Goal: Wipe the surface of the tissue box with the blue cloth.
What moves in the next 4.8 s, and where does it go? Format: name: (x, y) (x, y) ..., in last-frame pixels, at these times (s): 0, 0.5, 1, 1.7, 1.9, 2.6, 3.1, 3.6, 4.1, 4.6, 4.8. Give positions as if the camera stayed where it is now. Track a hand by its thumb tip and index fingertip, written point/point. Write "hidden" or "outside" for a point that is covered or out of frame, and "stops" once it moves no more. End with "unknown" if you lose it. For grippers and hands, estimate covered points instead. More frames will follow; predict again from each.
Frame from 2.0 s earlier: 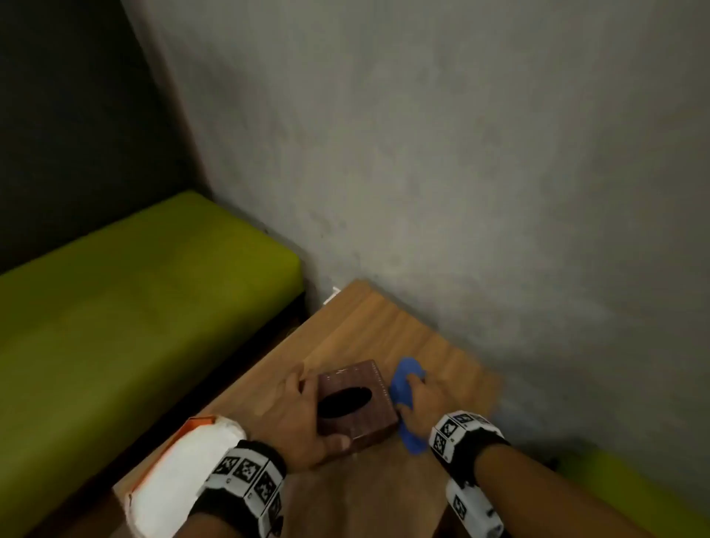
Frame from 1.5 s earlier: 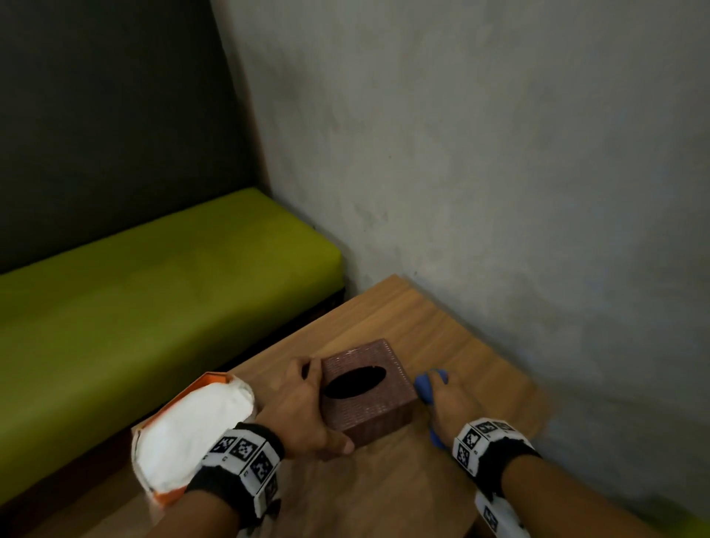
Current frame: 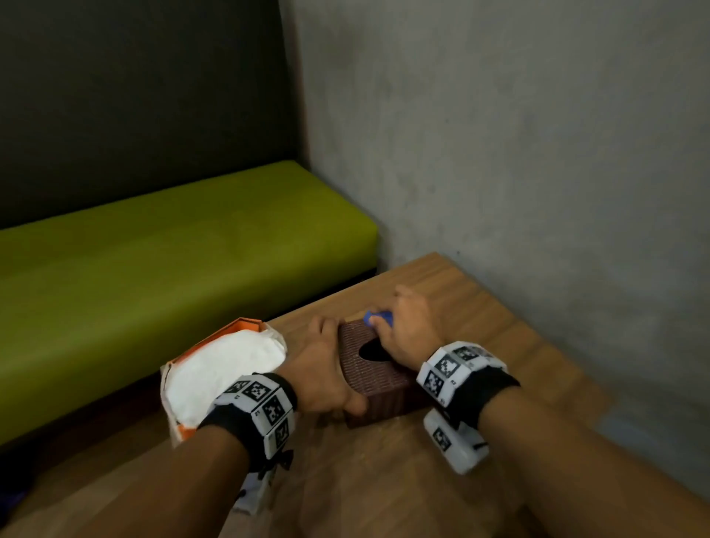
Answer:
brown woven tissue box: (377, 373) (395, 367) (379, 369) (372, 375) (395, 368) (393, 359) (387, 342) (391, 368) (390, 362) stops
blue cloth: (378, 318) (419, 306) (388, 309) (370, 326) (428, 319) (414, 300) (419, 312) (426, 333) (425, 315) (431, 320) (422, 364)
left hand: (368, 406)/(345, 321) (370, 404)/(348, 317) (374, 409)/(346, 312) (372, 414)/(348, 325) (373, 410)/(349, 326) (383, 406)/(353, 313) (397, 398)/(348, 321) (378, 345)/(375, 344) (379, 342)/(364, 357) (382, 340)/(361, 357) (381, 339)/(367, 343)
right hand: (371, 315)/(378, 315) (415, 304)/(419, 306) (377, 308)/(384, 313) (366, 323)/(365, 315) (427, 316)/(426, 311) (416, 299)/(414, 300) (420, 308)/(418, 306) (421, 332)/(417, 325) (421, 314)/(421, 310) (427, 319)/(427, 315) (415, 364)/(416, 356)

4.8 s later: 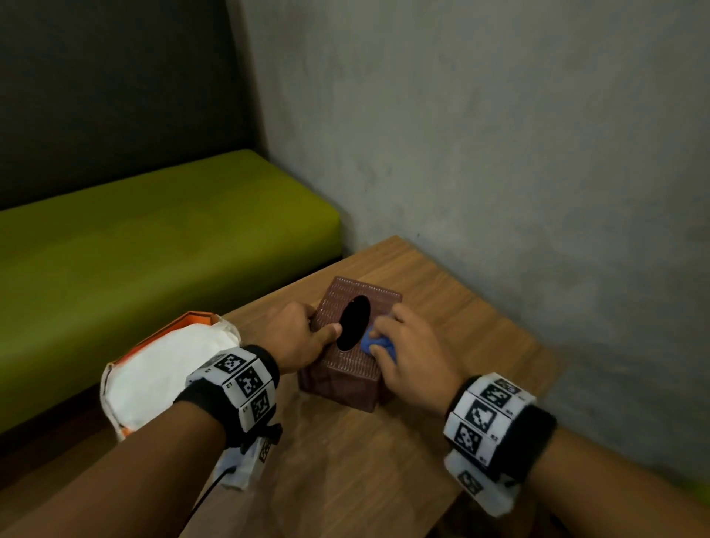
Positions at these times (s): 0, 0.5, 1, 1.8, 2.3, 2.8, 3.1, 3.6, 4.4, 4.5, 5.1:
brown woven tissue box: (348, 343) (353, 331) (347, 323) (343, 319) (347, 322) (358, 322) (360, 326) (356, 335) (344, 326) (345, 328) (330, 341)
blue cloth: (377, 345) (375, 299) (362, 348) (359, 341) (381, 330) (407, 323) (417, 327) (380, 279) (352, 260) (347, 259) (330, 305)
left hand: (339, 324)/(326, 330) (336, 375)/(336, 310) (344, 371)/(336, 307) (347, 365)/(334, 304) (351, 364)/(334, 304) (329, 347)/(350, 298) (341, 344)/(350, 310) (329, 351)/(339, 322) (326, 360)/(337, 324) (330, 360)/(339, 323) (325, 359)/(332, 331)
right hand: (371, 345)/(371, 338) (373, 304)/(371, 297) (357, 346)/(357, 338) (351, 343)/(353, 337) (372, 330)/(373, 325) (395, 326)/(397, 322) (404, 307)/(404, 303) (371, 280)/(370, 270) (342, 263)/(342, 258) (341, 261)/(340, 257) (323, 310)/(325, 300)

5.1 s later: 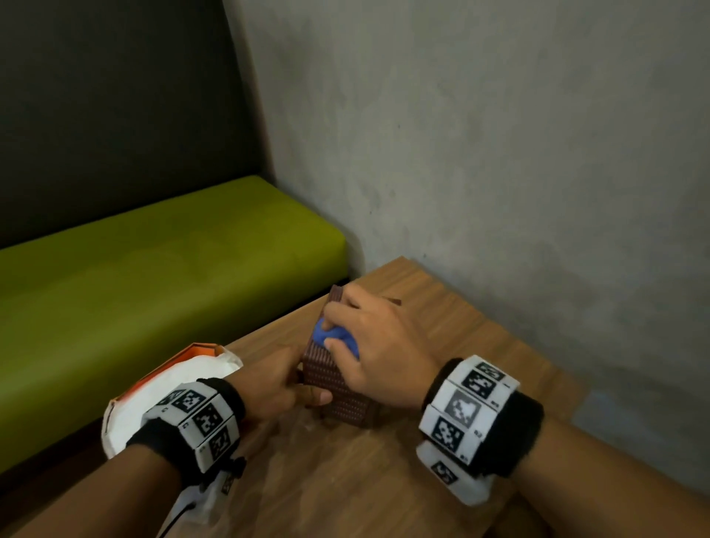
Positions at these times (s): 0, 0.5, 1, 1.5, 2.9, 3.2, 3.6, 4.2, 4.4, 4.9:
brown woven tissue box: (336, 372) (345, 347) (356, 345) (348, 357) (345, 364) (334, 367) (335, 364) (348, 363) (386, 337) (336, 361)
blue cloth: (335, 336) (358, 306) (369, 281) (375, 277) (374, 323) (353, 340) (345, 344) (368, 303) (312, 345) (354, 348)
flat brown tissue box lid: hidden hidden hidden hidden (359, 396) (349, 403) (351, 407) (366, 393) (361, 397) (348, 405)
left hand: (332, 391)/(338, 360) (335, 383)/(341, 344) (337, 381)/(343, 344) (340, 342)/(350, 332) (337, 404)/(317, 328) (337, 404)/(319, 329) (344, 406)/(320, 334) (348, 407)/(323, 333) (339, 410)/(318, 341) (340, 409)/(324, 335)
right hand: (328, 342)/(330, 331) (352, 311)/(354, 304) (365, 283)/(370, 280) (357, 278)/(370, 279) (365, 328)/(365, 326) (344, 347)/(345, 341) (331, 347)/(334, 339) (359, 302)/(365, 302) (304, 341)/(308, 335) (349, 349)/(354, 344)

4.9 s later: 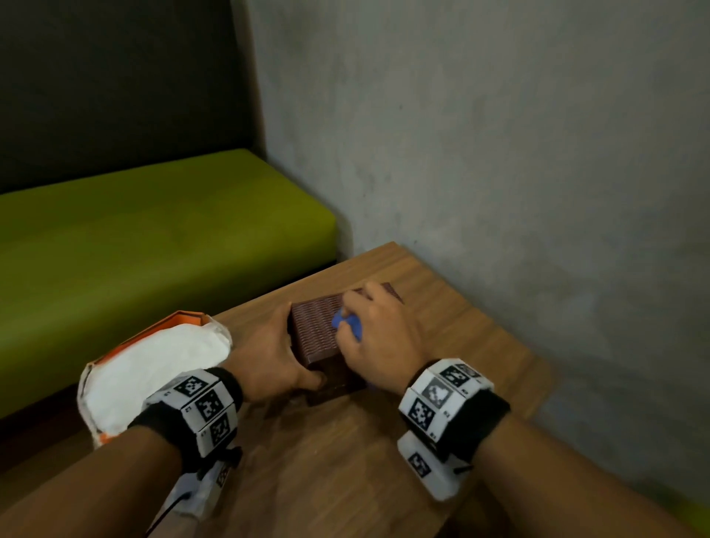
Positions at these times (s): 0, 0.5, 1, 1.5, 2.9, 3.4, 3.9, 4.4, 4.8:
brown woven tissue box: (326, 336) (329, 339) (345, 336) (328, 338) (314, 341) (326, 321) (325, 319) (339, 311) (347, 352)
blue cloth: (347, 323) (357, 325) (397, 314) (335, 324) (317, 302) (354, 301) (355, 299) (400, 316) (367, 302)
flat brown tissue box lid: (336, 379) (340, 377) (355, 370) hidden (326, 380) (339, 361) (338, 360) (353, 307) (344, 327)
left hand: (329, 382)/(315, 311) (328, 381)/(312, 309) (330, 381)/(313, 308) (344, 398)/(323, 316) (331, 361)/(314, 291) (335, 347)/(316, 286) (336, 347)/(313, 286) (340, 304)/(306, 291) (340, 353)/(329, 371)
right hand: (343, 323)/(347, 319) (345, 327)/(352, 326) (378, 313)/(387, 313) (325, 321)/(333, 318) (306, 302)/(311, 302) (338, 306)/(349, 304) (341, 299)/(353, 300) (401, 279)/(404, 282) (361, 297)/(361, 297)

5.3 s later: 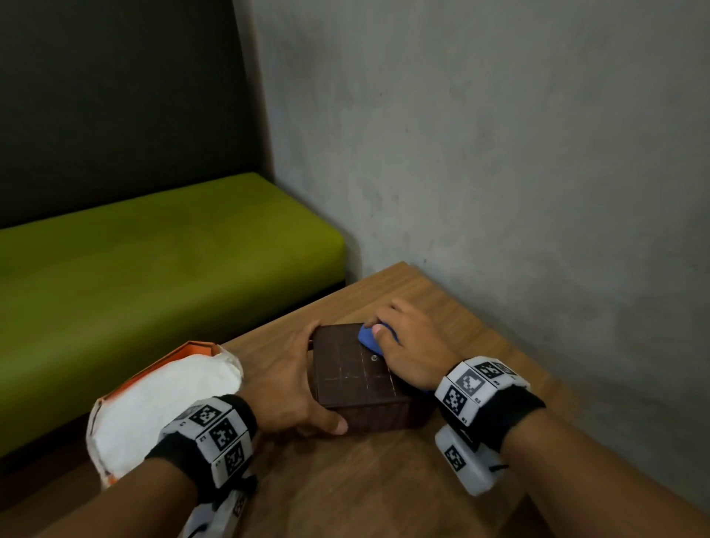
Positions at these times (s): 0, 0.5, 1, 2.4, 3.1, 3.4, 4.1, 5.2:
brown woven tissue box: (359, 385) (347, 381) (338, 380) (343, 366) (341, 384) (345, 376) (357, 375) (346, 350)
blue cloth: (374, 337) (351, 331) (341, 333) (354, 366) (341, 330) (351, 321) (384, 323) (435, 408)
flat brown tissue box lid: (357, 366) (343, 372) (334, 373) (346, 355) (337, 372) (336, 367) (348, 367) (353, 341)
left hand: (349, 432)/(325, 318) (348, 428)/(323, 334) (352, 427)/(310, 331) (348, 425)/(307, 333) (342, 427)/(304, 328) (342, 423)/(306, 325) (344, 422)/(309, 325) (343, 390)/(300, 294)
right hand: (374, 325)/(369, 331) (343, 328)/(350, 323) (336, 328)/(344, 325) (349, 364)/(354, 357) (337, 327)/(339, 323) (351, 316)/(355, 316) (378, 316)/(384, 315) (429, 360)/(436, 368)

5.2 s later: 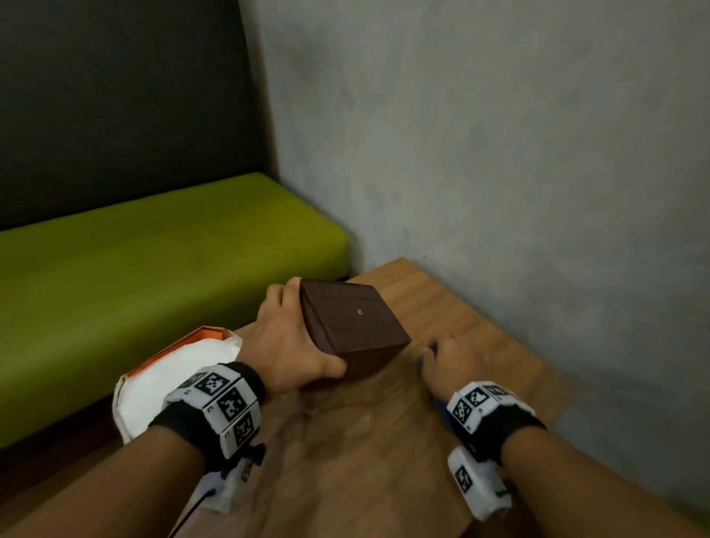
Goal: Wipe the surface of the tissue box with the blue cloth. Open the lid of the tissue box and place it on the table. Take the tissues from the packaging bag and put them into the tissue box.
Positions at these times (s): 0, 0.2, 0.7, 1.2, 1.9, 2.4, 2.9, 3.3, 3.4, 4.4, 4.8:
brown woven tissue box: (349, 333) (349, 330) (333, 327) (331, 330) (336, 340) (336, 339) (329, 343) (336, 330) stops
blue cloth: (433, 390) hidden hidden hidden (465, 408) (465, 408) (465, 408) (465, 408) (465, 408) (465, 408) hidden
flat brown tissue box lid: (354, 315) (351, 313) (330, 300) (323, 301) (410, 289) (425, 392) (394, 393) stops
stack of white tissues: (170, 377) (170, 377) (170, 377) (170, 377) (170, 377) (170, 377) (170, 377) (170, 377) (168, 393) (167, 382) (156, 388)
orange tissue packaging bag: (170, 357) (170, 357) (170, 357) (170, 357) (170, 357) (170, 357) (170, 357) (170, 357) (171, 397) (175, 397) (173, 422)
left hand: (346, 367)/(307, 281) (354, 363)/(308, 279) (357, 368)/(311, 283) (355, 367)/(311, 287) (331, 381)/(278, 315) (329, 389)/(274, 326) (285, 326)/(255, 322) (113, 381)/(87, 374) (109, 395)/(92, 393) (136, 428)/(138, 425) (133, 419)/(128, 432)
right hand: (428, 346)/(434, 354) (381, 283)/(383, 286) (320, 307)/(331, 290) (322, 296)/(315, 270) (423, 241)/(423, 243) (450, 350)/(453, 349) (367, 302)/(370, 310) (201, 374)/(189, 368) (187, 385)/(170, 375) (171, 409)/(163, 383) (163, 387)/(158, 372)

